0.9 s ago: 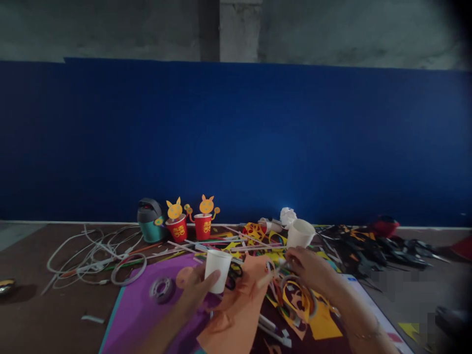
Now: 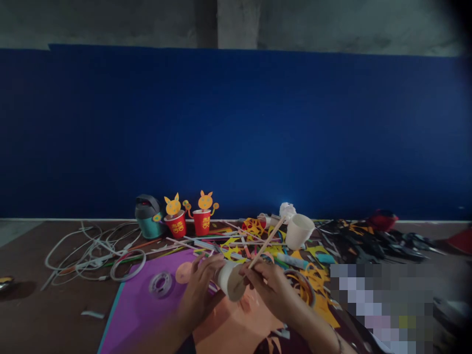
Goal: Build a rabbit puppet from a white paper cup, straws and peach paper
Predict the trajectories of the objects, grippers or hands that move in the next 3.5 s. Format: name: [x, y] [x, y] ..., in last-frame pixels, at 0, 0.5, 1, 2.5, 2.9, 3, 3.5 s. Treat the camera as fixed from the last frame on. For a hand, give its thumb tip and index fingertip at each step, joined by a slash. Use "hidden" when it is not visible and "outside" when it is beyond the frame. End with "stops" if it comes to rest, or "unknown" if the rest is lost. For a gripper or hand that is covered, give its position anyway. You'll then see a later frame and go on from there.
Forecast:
small white paper cup: [232, 280] [233, 284] [231, 283] [194, 246] [189, 246] [188, 246] [200, 252]
pale straw: [264, 247] [260, 247] [260, 257] [221, 271] [224, 271] [227, 269] [238, 251]
left hand: [225, 287]/[225, 266] [226, 288]/[228, 269] [226, 285]/[227, 270] [207, 252]/[198, 242] unknown
right hand: [246, 268]/[241, 278] [243, 270]/[244, 288] [244, 275]/[244, 293] [239, 288]/[242, 310] [241, 283]/[241, 300] [248, 285]/[246, 300] [252, 274]/[255, 284]

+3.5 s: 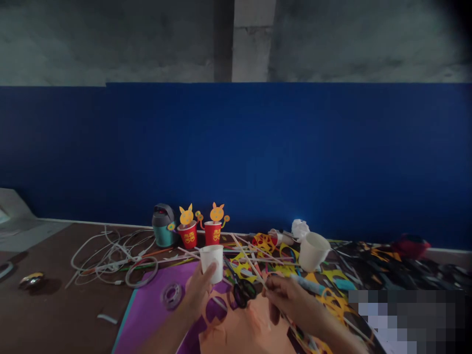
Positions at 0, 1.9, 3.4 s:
small white paper cup: [212, 264] [243, 311] [215, 266]
pale straw: [251, 265] [266, 265] [254, 276]
left hand: [215, 262]/[218, 261] [246, 339]/[248, 287] [218, 269]/[218, 257]
right hand: [265, 291]/[268, 303] [253, 290]/[255, 307] [270, 283]/[266, 283]

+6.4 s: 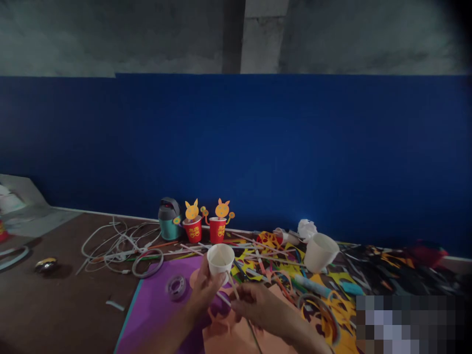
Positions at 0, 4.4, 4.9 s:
pale straw: [244, 313] [266, 316] [255, 311]
right hand: [232, 301]/[232, 311] [240, 278]/[234, 294] [240, 287]/[237, 314]

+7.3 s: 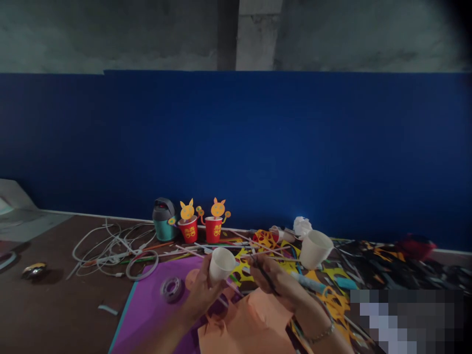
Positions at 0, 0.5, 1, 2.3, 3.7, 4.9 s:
small white paper cup: [221, 266] [228, 273] [228, 273] [227, 274] [230, 277] hidden
black-handled scissors: [262, 272] [242, 292] [246, 288] [244, 292] [247, 286] [250, 314]
left hand: [225, 278]/[219, 254] [230, 287]/[227, 259] [231, 288]/[229, 262] stops
right hand: [250, 270]/[248, 265] [245, 294]/[237, 256] [253, 286]/[237, 261] [252, 285]/[235, 271] [246, 284]/[231, 273] [263, 268]/[255, 261]

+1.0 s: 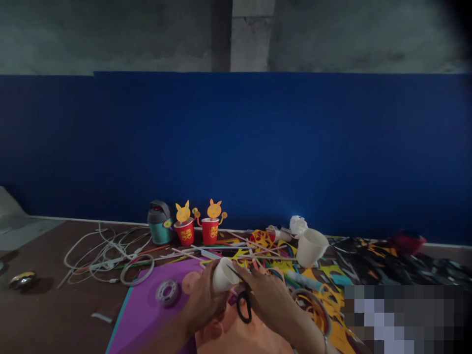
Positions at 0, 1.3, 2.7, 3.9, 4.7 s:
black-handled scissors: [243, 290] [240, 293] [243, 288] [246, 316] [246, 316]
pale straw: hidden hidden hidden [251, 256] [240, 287]
right hand: [250, 287]/[234, 262] [249, 286]/[232, 273] [243, 286]/[228, 275] [260, 268]/[252, 262] [246, 289]/[255, 308]

